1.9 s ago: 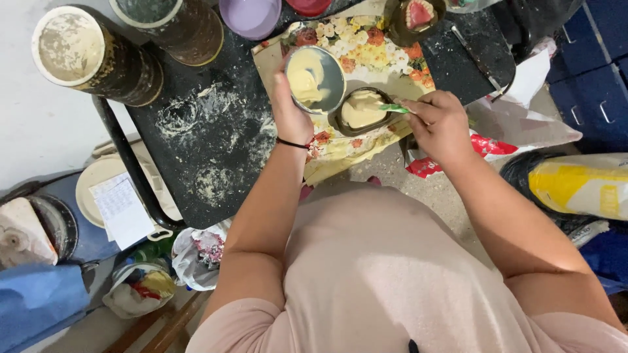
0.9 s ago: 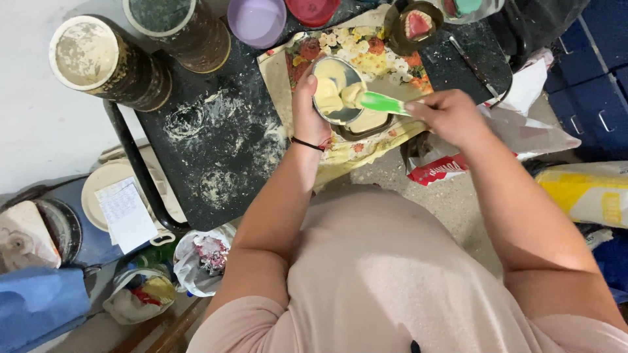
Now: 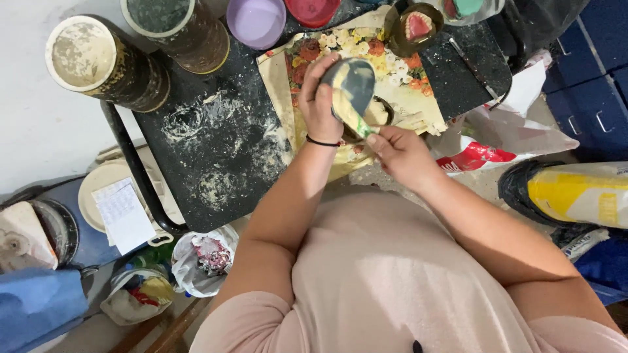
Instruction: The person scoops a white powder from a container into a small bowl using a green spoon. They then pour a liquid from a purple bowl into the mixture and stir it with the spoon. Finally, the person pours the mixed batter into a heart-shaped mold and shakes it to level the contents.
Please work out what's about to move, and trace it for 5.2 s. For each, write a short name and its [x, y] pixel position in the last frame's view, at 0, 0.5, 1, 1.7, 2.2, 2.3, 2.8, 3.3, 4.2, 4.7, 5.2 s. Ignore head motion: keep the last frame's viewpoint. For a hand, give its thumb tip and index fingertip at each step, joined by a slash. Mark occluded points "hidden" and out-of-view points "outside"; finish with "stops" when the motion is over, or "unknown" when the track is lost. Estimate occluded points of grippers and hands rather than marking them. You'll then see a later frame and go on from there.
small grey-blue mixing bowl: [347, 89] [308, 94] [326, 89] [344, 101] [336, 101] [347, 106] [343, 104] [351, 92] [351, 88] [307, 95] [339, 101]
green plastic spatula spoon: [359, 124] [386, 113] [398, 100] [403, 80] [375, 106] [367, 112] [366, 98] [359, 109] [354, 119] [386, 112] [361, 101]
left hand: [326, 86]/[336, 62] [280, 84]/[288, 65] [299, 81]/[313, 62] [315, 72]/[346, 72] [304, 67]/[349, 78] [310, 65]/[356, 83] [325, 95]/[330, 68] [329, 82]/[340, 59] [325, 84]/[333, 53] [280, 85]/[285, 69] [310, 81]/[328, 74]
right hand: [370, 137]/[365, 149] [405, 116]/[397, 106] [406, 109]/[404, 92] [418, 89]/[416, 77] [407, 106]/[390, 99] [388, 103]/[374, 98] [407, 97]/[389, 95] [391, 122]/[375, 103] [360, 138]/[359, 141] [402, 120]/[400, 112] [391, 107]/[379, 97]

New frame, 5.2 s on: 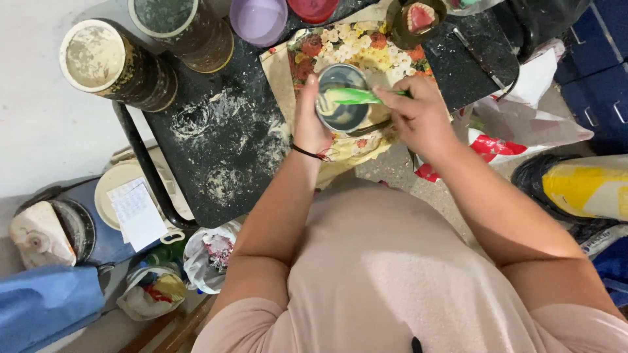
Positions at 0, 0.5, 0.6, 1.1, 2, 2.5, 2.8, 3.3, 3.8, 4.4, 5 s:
small grey-blue mixing bowl: [341, 97] [345, 94] [336, 92] [343, 89] [307, 103] [297, 112] [272, 123] [239, 135] stops
green plastic spatula spoon: [363, 96] [374, 106] [381, 106] [378, 88] [390, 105] [360, 115] [316, 116] [247, 105] [234, 130] stops
rounded metal mold: [373, 117] [373, 117] [373, 117] [373, 117] [373, 117] [373, 117] [373, 117] [373, 117] [373, 117] [368, 113] [371, 100]
left hand: [312, 78]/[329, 70] [314, 69]/[332, 66] [308, 69]/[329, 67] [344, 80]/[340, 56] [279, 91]/[282, 80] [263, 99]/[287, 90] [235, 117]/[251, 102] [222, 152]/[218, 142] [273, 170]/[279, 167] [349, 120]/[338, 119] [349, 106]/[338, 108]
right hand: [394, 102]/[381, 91] [390, 111]/[384, 107] [396, 110]/[391, 115] [393, 116]/[395, 101] [405, 114]/[403, 103] [386, 116]/[373, 114] [326, 139]/[322, 137] [258, 119]/[259, 113] [350, 84]/[345, 77] [393, 106]/[398, 103] [398, 98]/[400, 100]

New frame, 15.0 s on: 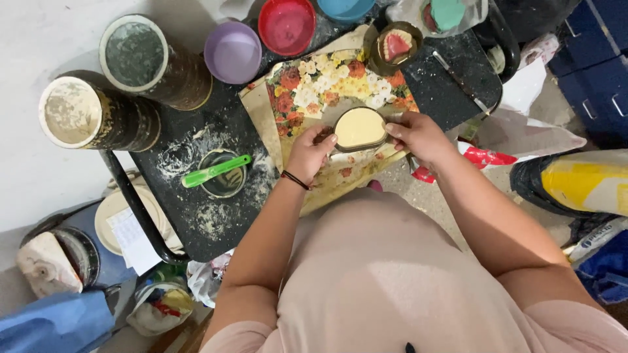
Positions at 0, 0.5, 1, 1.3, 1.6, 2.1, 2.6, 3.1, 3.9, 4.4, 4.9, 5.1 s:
rounded metal mold: [360, 129] [361, 127] [360, 128] [361, 126] [362, 127] [360, 126] [360, 129] [360, 125] [360, 126] [357, 126] [341, 141] [341, 141]
left hand: [336, 133]/[327, 130] [337, 134]/[328, 130] [337, 132]/[325, 128] [338, 132]/[327, 128] [338, 133]/[327, 129] [339, 132]/[325, 128] [336, 132]/[326, 127] [337, 133]/[328, 129] [337, 134]/[330, 130] [306, 153]/[297, 140] [223, 189]/[195, 175] [254, 193]/[204, 149]
right hand: [383, 124]/[388, 126] [384, 125]/[388, 125] [384, 124]/[389, 126] [383, 124]/[388, 126] [383, 123]/[388, 124] [383, 123]/[389, 125] [383, 124]/[389, 126] [382, 123]/[388, 125] [380, 124]/[387, 126] [374, 106]/[392, 121] [288, 121]/[308, 136] [251, 175]/[248, 177]

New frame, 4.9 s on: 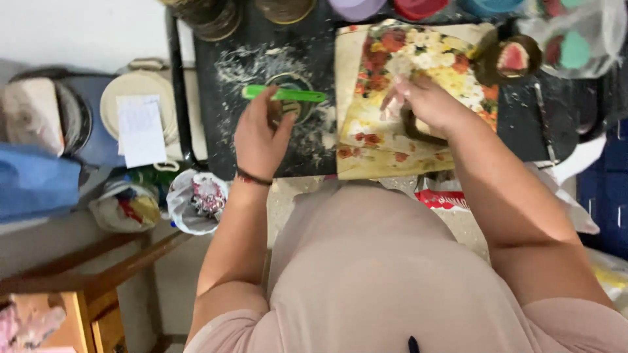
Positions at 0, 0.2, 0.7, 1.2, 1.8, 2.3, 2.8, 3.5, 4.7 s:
rounded metal mold: [424, 126] [424, 126] [424, 126] [424, 126] [446, 121] [453, 121] [457, 120] [457, 121] [451, 121]
left hand: [295, 115]/[276, 87] [310, 136]/[291, 66] [309, 116]/[298, 63] [356, 124]/[345, 72] [418, 118]/[399, 109] [423, 116]/[404, 109] [423, 117]/[402, 108] [421, 118]/[407, 110] [416, 118]/[405, 110]
right hand: [391, 79]/[393, 105] [327, 114]/[317, 117] [345, 133]/[311, 117] [486, 105]/[477, 100] [458, 128]/[460, 130] [467, 131]/[466, 136] [470, 131]/[468, 137] [470, 134]/[468, 139] [465, 132]/[463, 137]

